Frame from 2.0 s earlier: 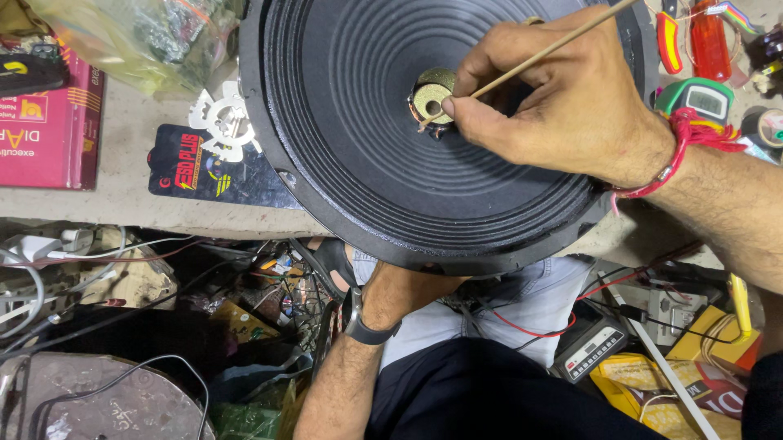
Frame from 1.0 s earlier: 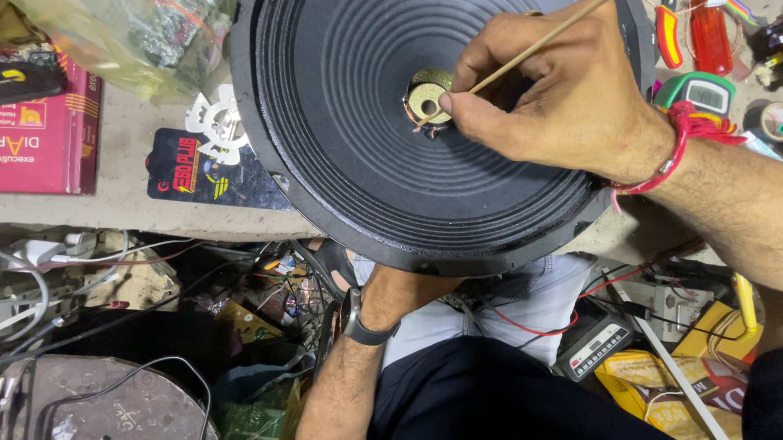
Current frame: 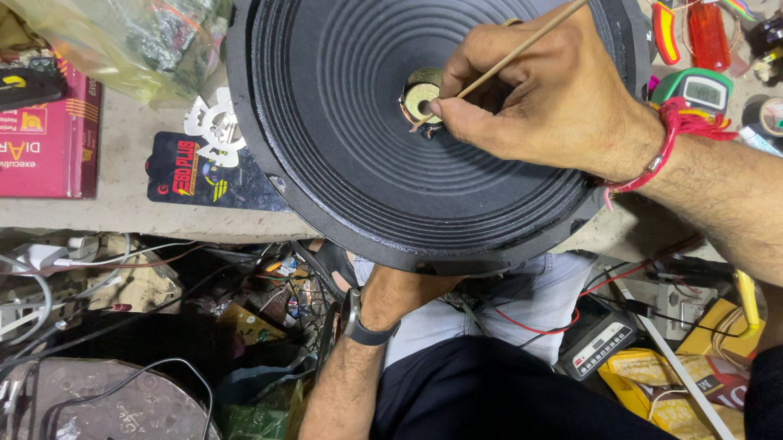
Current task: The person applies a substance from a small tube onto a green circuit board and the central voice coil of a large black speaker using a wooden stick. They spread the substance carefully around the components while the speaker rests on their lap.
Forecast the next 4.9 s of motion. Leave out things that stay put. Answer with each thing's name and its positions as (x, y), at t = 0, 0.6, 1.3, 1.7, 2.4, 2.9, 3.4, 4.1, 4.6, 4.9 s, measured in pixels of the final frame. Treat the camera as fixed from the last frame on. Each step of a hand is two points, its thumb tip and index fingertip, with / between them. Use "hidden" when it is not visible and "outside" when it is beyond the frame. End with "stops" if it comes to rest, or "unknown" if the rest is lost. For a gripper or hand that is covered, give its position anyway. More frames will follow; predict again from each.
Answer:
thin wooden stick: (505, 61) (488, 78) (477, 65) (469, 57) (463, 36) (664, 266) (634, 266) (699, 294) outside outside
small green circuit board: hidden hidden hidden hidden (475, 246) (517, 250) (532, 256) (575, 273) (601, 281) (270, 151)
left hand: (471, 271)/(463, 232) (470, 261)/(464, 241) (476, 257)/(471, 235) (487, 265)/(463, 221) (480, 260)/(460, 230) (507, 273)/(497, 233) (521, 278)/(508, 241) (567, 298)/(546, 260) (580, 318)/(549, 286) (298, 179)/(213, 159)
right hand: (445, 104)/(456, 95) (418, 113)/(449, 104) (413, 108)/(441, 95) (408, 101)/(433, 90) (454, 67)/(455, 62) (634, 256)/(647, 254) (602, 259)/(619, 252) (667, 291)/(688, 288) outside outside

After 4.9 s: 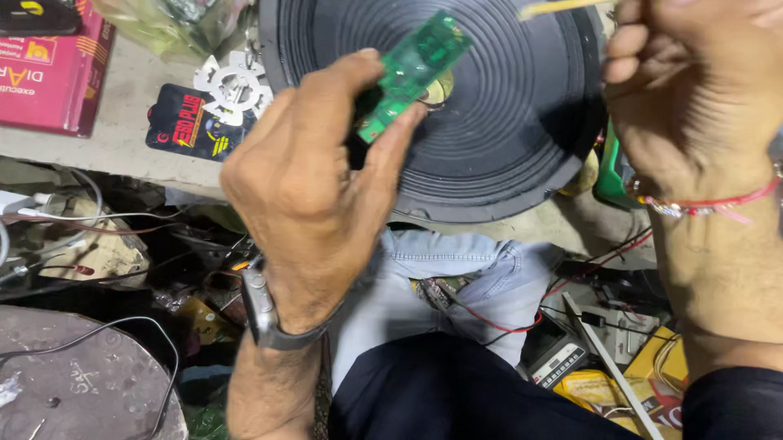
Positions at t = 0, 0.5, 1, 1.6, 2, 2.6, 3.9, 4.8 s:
thin wooden stick: (599, 2) outside (503, 18) (500, 33) (484, 75) (495, 120) (532, 108) (502, 9)
small green circuit board: (412, 76) (247, 158) (294, 198) (340, 187) (336, 186) (337, 186) (351, 192) (348, 199)
left hand: (417, 111)/(369, 71) (265, 177)/(187, 172) (306, 216)/(257, 201) (353, 199)/(323, 177) (347, 199)/(321, 174) (348, 201)/(320, 173) (360, 208)/(332, 181) (365, 212)/(332, 182)
right hand: (679, 1)/(682, 24) (437, 37)/(462, 42) (428, 51)/(448, 48) (428, 53)/(450, 54) (421, 82)/(440, 72) (451, 115)/(454, 106) (475, 113)/(487, 102) (446, 67)/(458, 35)

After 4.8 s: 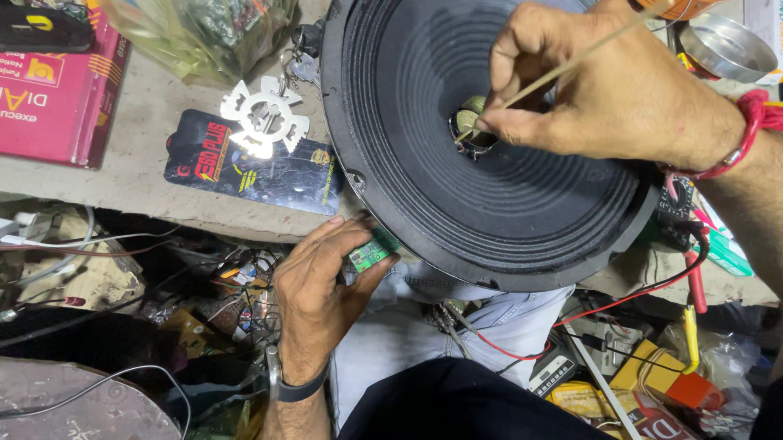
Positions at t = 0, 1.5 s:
thin wooden stick: (563, 67) (585, 105)
right hand: (494, 120)/(510, 88) (512, 140)/(528, 127)

